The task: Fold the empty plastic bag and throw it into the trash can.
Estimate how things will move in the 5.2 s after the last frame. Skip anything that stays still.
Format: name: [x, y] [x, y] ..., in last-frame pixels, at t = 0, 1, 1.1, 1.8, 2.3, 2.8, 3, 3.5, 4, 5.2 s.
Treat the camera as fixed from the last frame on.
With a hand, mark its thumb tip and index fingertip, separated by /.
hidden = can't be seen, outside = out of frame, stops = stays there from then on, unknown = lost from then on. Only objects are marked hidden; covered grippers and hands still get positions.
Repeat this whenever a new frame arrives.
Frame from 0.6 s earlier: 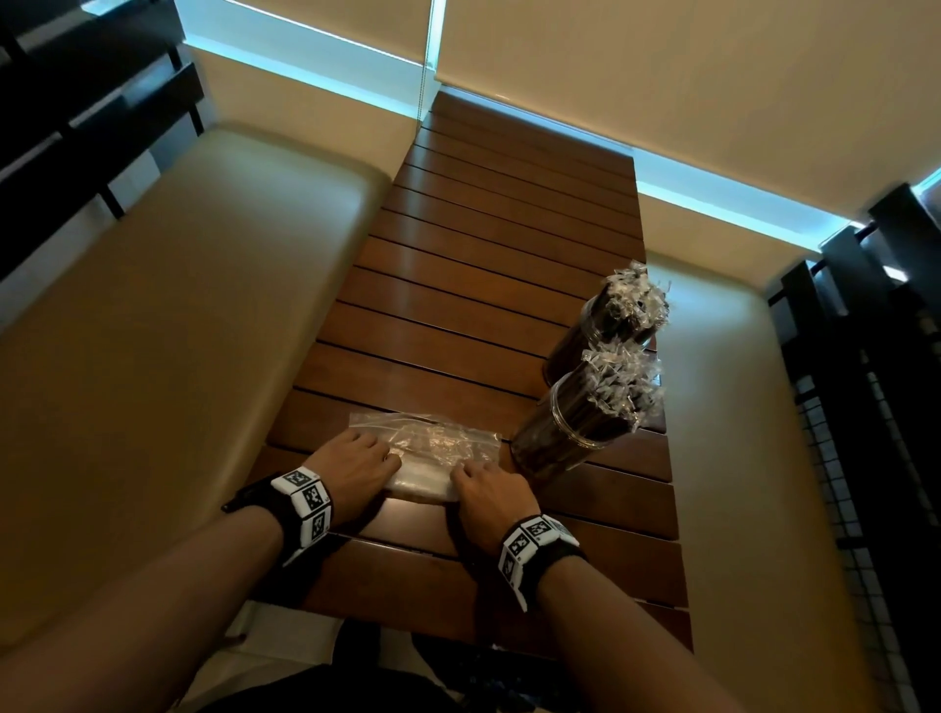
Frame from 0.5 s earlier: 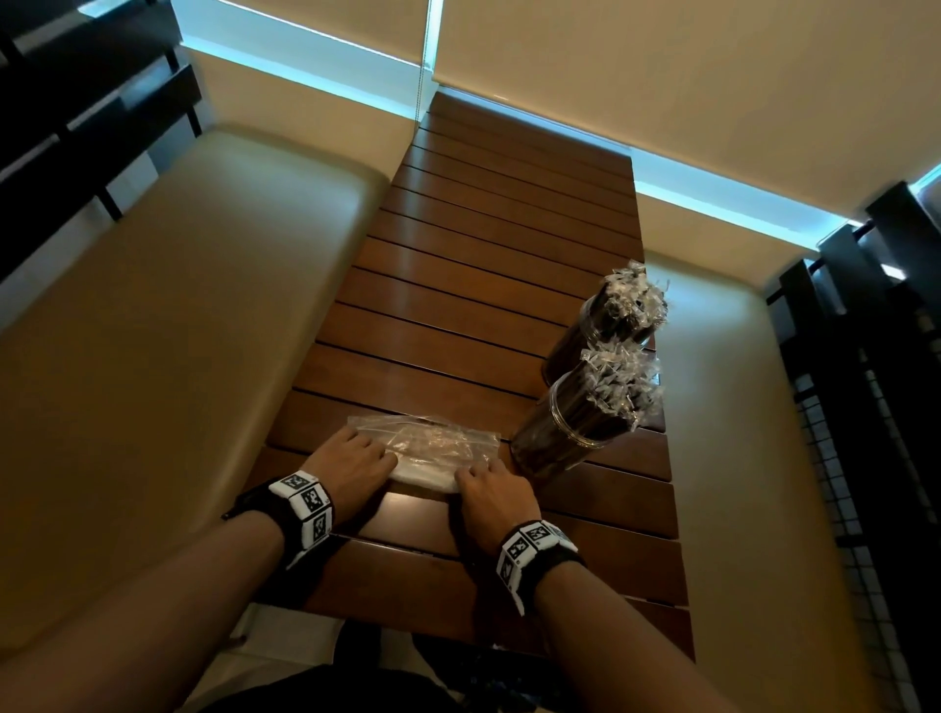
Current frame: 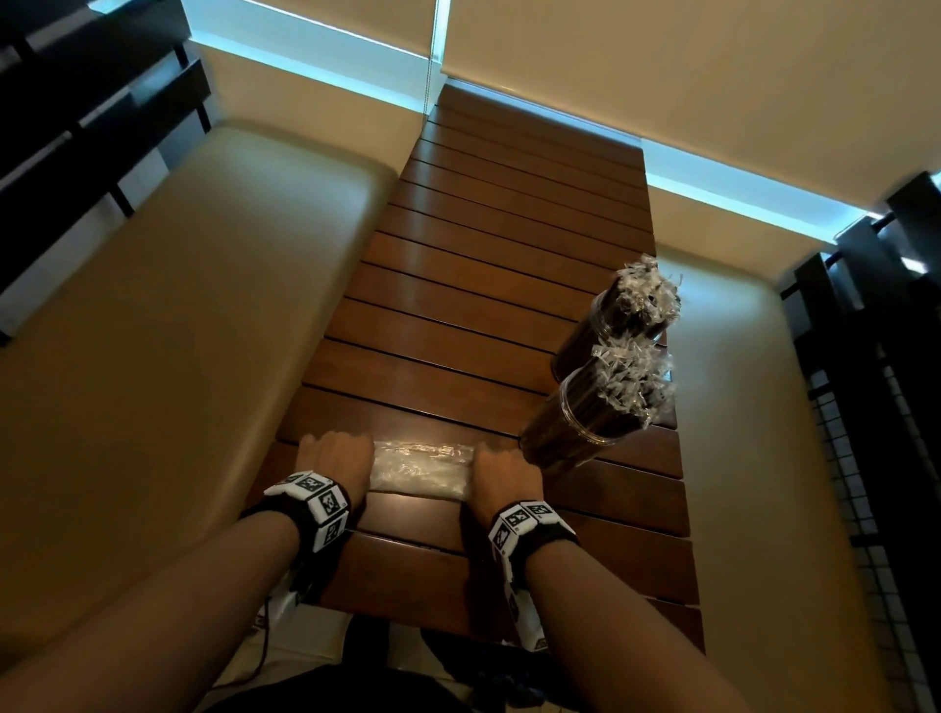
clear plastic bag: [422, 470] [418, 474] [418, 472] [429, 475] [434, 476] [441, 383] [426, 390] [436, 370] [437, 352] [456, 347]
left hand: [357, 467]/[360, 453] [372, 469]/[362, 458] [385, 459]/[379, 453] [414, 465]/[381, 451] [402, 478]/[390, 472] [402, 397]/[396, 383] [395, 405]/[379, 402] [415, 380]/[410, 375] [449, 345]/[426, 376] [466, 347]/[459, 330]
right hand: [481, 470]/[481, 459] [445, 499]/[425, 463] [441, 500]/[425, 466] [431, 512]/[414, 465] [429, 514]/[418, 481] [442, 389]/[446, 416] [426, 397]/[437, 398] [432, 392]/[429, 385] [436, 394]/[444, 369] [458, 354]/[456, 340]

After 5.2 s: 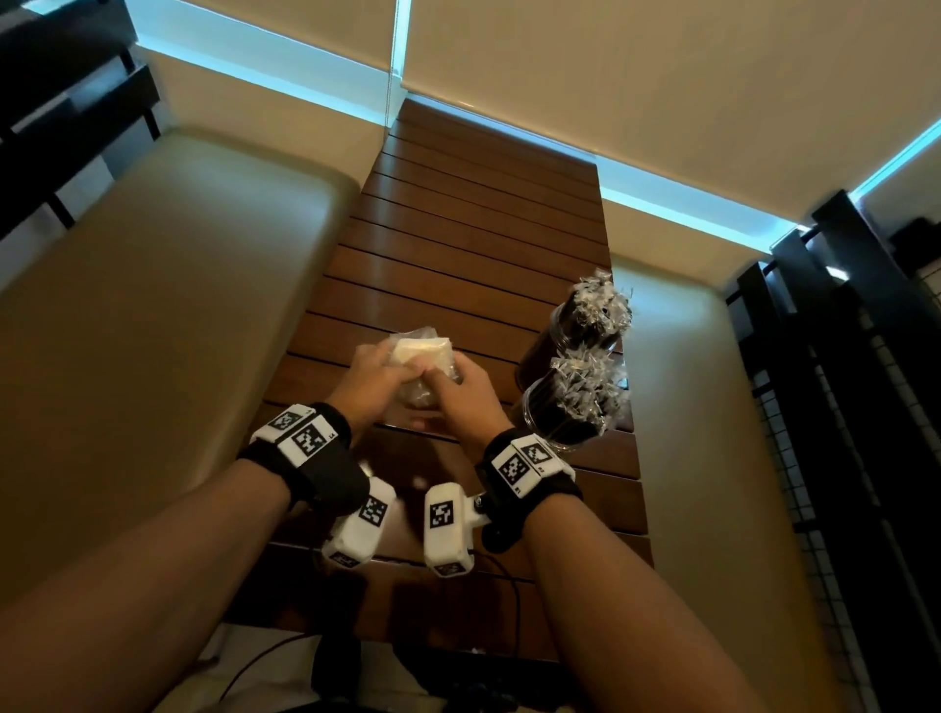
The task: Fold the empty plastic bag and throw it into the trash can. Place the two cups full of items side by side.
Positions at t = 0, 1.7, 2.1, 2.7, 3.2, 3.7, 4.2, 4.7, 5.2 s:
clear cup of wrapped straws: [569, 404] [569, 404] [569, 404] [569, 404] [569, 404] [512, 391] [477, 330] [486, 274] [487, 251]
clear cup of wrapped straws: [579, 326] [579, 326] [579, 326] [579, 326] [579, 326] [556, 333] [551, 333] [525, 302] [522, 279]

